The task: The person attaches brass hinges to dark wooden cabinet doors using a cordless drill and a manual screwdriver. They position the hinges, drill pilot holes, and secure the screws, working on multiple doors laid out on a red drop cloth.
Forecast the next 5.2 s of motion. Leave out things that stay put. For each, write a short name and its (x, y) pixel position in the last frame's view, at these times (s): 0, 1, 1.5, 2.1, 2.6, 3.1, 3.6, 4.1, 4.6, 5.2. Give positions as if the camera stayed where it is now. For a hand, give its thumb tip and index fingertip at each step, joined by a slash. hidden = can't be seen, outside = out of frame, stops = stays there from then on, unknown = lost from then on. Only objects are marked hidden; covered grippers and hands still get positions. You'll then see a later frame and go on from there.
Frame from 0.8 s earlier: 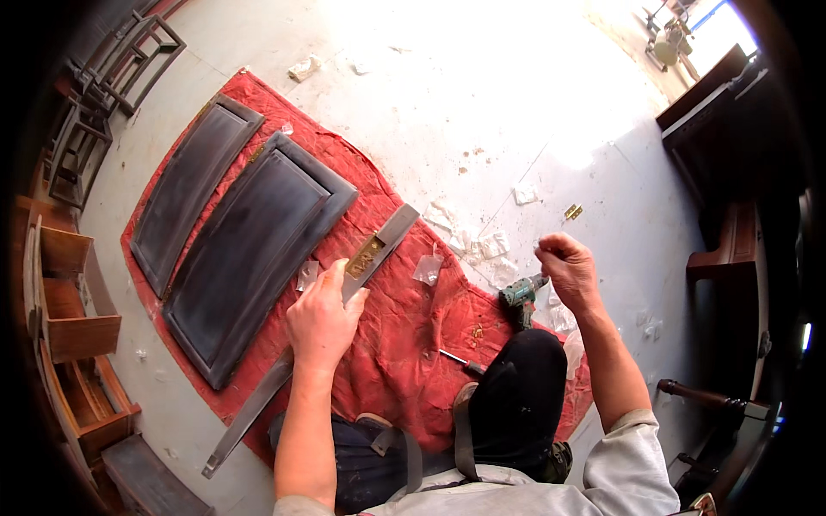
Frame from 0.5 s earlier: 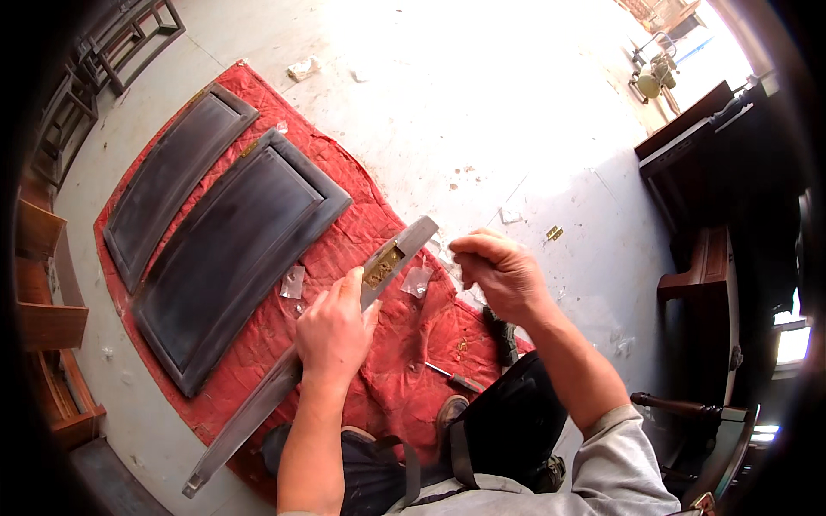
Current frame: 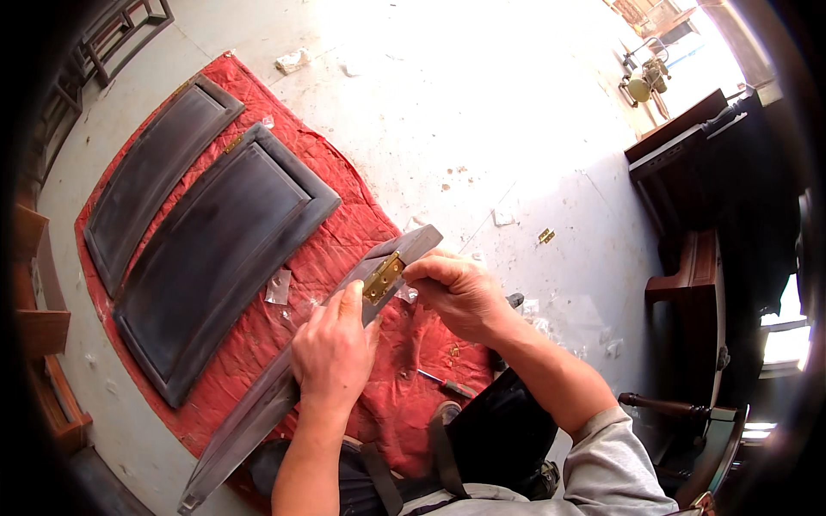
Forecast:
dark wooden cabinet door: (287, 364) (283, 374) (284, 374) (284, 375) (285, 380) (280, 376) (268, 373) (269, 367) (267, 378) (266, 376)
screwdriver with red and black handle: (447, 384) (447, 384) (447, 384) (447, 384) (447, 384) (447, 384) (441, 381) (475, 384) (473, 272) (388, 278)
left hand: (372, 323)/(354, 283) (373, 317)/(359, 279) (375, 318)/(360, 278) (374, 313)/(358, 276) (364, 308)/(357, 275) (366, 313)/(351, 275) (356, 294)/(341, 253) (344, 276)/(339, 244) (337, 267)/(324, 237) (348, 265)/(339, 244)
right hand: (413, 282)/(404, 276) (390, 293)/(380, 292) (386, 291)/(379, 287) (388, 288)/(383, 284) (387, 284)/(386, 278) (398, 285)/(419, 276) (440, 394)/(444, 393) (481, 405)/(467, 392) (516, 307)/(485, 255) (384, 247)/(365, 185)

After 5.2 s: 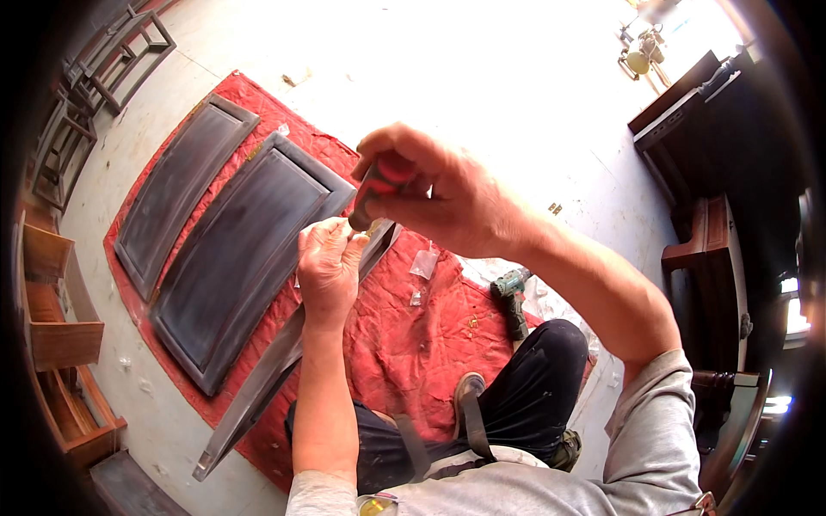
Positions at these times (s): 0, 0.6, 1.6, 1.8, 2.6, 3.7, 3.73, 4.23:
dark wooden cabinet door: (294, 335) (293, 332) (340, 293) stops
screwdriver with red and black handle: (370, 201) (425, 166) (402, 166) (401, 170) (399, 176) (388, 174) (387, 174) (379, 171)
left hand: (362, 236)/(352, 218) (358, 226)/(358, 213) (348, 223)/(347, 213) stops
right hand: (377, 198)/(358, 155) (428, 156)/(425, 111) (351, 133)/(358, 104) (350, 133)/(356, 106) (347, 128)/(352, 104) (337, 125)/(347, 106) (335, 126)/(345, 107) (329, 142)/(341, 122)

